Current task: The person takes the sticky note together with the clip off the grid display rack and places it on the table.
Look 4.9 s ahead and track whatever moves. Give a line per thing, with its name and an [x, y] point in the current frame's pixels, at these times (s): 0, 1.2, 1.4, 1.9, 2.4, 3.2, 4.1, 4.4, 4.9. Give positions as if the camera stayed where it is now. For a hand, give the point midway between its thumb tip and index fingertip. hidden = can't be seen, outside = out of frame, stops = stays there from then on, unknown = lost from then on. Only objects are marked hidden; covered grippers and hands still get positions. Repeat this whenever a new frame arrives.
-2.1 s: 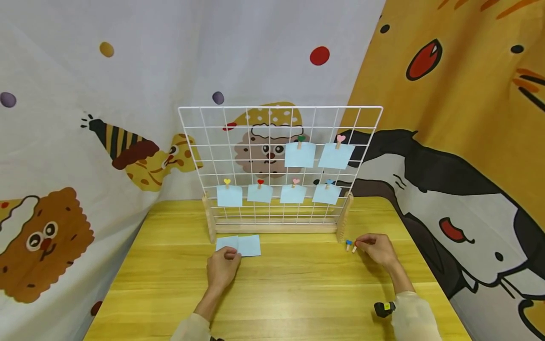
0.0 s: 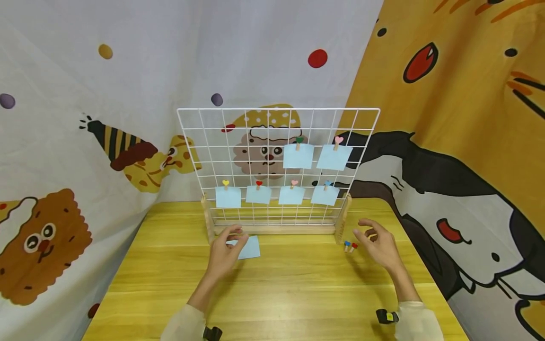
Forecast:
left hand: [246, 232] [269, 196] [274, 190] [281, 179] [283, 173] [287, 169] stops
right hand: [359, 228] [341, 193] [335, 188] [321, 174] [312, 160] [302, 147] [298, 142] stops

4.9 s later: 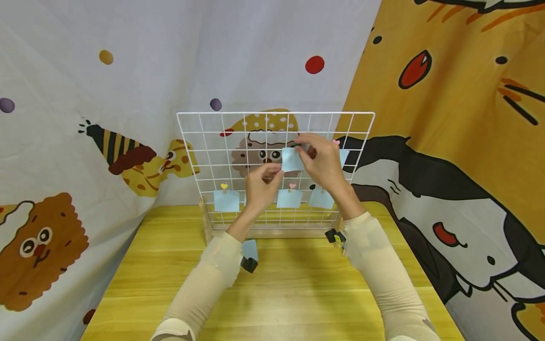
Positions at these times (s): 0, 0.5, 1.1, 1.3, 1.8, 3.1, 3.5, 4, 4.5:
light blue sticky note: [291, 159] [293, 159] [293, 160] [294, 160] [295, 162] [287, 178] [280, 187] [273, 205] [266, 224]
green heart wooden clip: [296, 145] [295, 145] [296, 145] [296, 145] [298, 145] [313, 162] [316, 173] [322, 189] [330, 209]
left hand: [284, 170] [284, 169] [284, 170] [284, 170] [284, 172] [275, 189] [269, 199] [263, 217] [256, 236]
right hand: [298, 143] [298, 144] [299, 144] [299, 144] [302, 143] [318, 164] [320, 176] [325, 193] [333, 213]

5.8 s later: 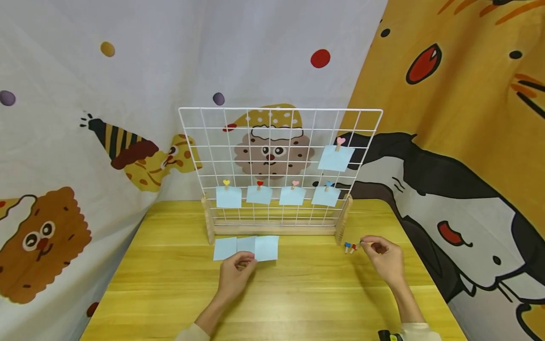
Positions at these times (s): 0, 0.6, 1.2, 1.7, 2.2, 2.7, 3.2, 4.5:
green heart wooden clip: [361, 244] [365, 253] [364, 259] [363, 259] [361, 257] [361, 251] stops
left hand: [257, 261] [261, 261] [266, 258] [264, 258] [264, 258] [263, 258] [263, 257] [266, 253]
right hand: [365, 244] [371, 251] [370, 257] [369, 257] [367, 254] [366, 250] [366, 249] [367, 244]

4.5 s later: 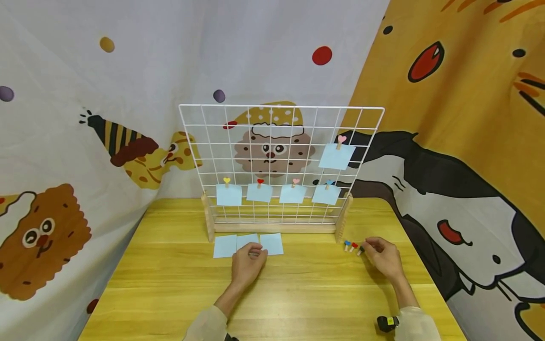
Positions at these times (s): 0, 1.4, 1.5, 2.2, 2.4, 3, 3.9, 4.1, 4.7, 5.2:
left hand: [266, 251] [306, 202] [308, 200] [319, 181] [321, 178] [324, 171] [325, 166] stops
right hand: [367, 242] [364, 196] [363, 194] [354, 176] [353, 168] [353, 147] [343, 140] stops

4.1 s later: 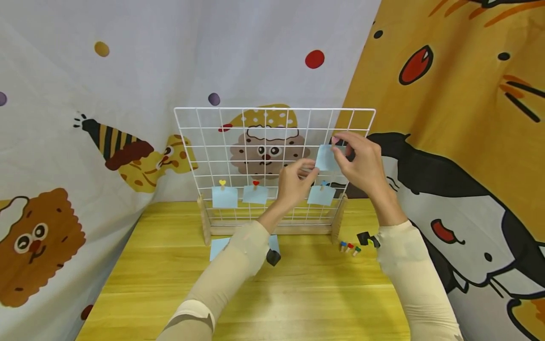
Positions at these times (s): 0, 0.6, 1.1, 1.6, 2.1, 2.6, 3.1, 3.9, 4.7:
light blue sticky note: [326, 158] [327, 157] [329, 158] [329, 159] [328, 164] [320, 170] [308, 182] [290, 206] [286, 229]
pink heart wooden clip: [334, 142] [334, 142] [333, 142] [334, 142] [334, 142] [339, 147] [343, 164] [355, 200] [364, 234]
left hand: [320, 166] [320, 167] [320, 167] [320, 168] [317, 171] [309, 178] [296, 191] [282, 218] [278, 241]
right hand: [336, 141] [335, 141] [336, 139] [336, 139] [338, 140] [343, 146] [348, 164] [359, 202] [369, 236]

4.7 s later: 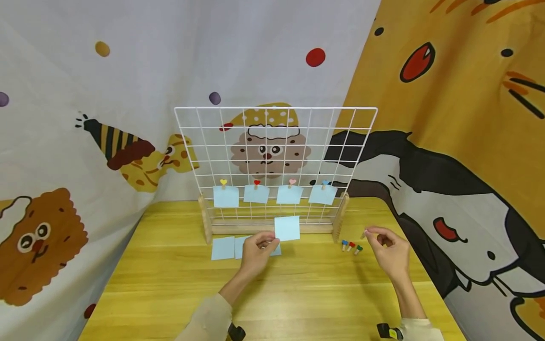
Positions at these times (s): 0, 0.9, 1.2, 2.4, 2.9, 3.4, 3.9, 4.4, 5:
light blue sticky note: [287, 228] [288, 244] [291, 245] stops
pink heart wooden clip: [365, 233] [369, 252] stops
left hand: [280, 240] [285, 254] [286, 254] [287, 254] [287, 255] [286, 255] [285, 254] [282, 251] [270, 246]
right hand: [371, 235] [372, 252] [373, 254] [371, 252] [370, 252] [371, 252] [370, 252] [372, 249] [369, 239]

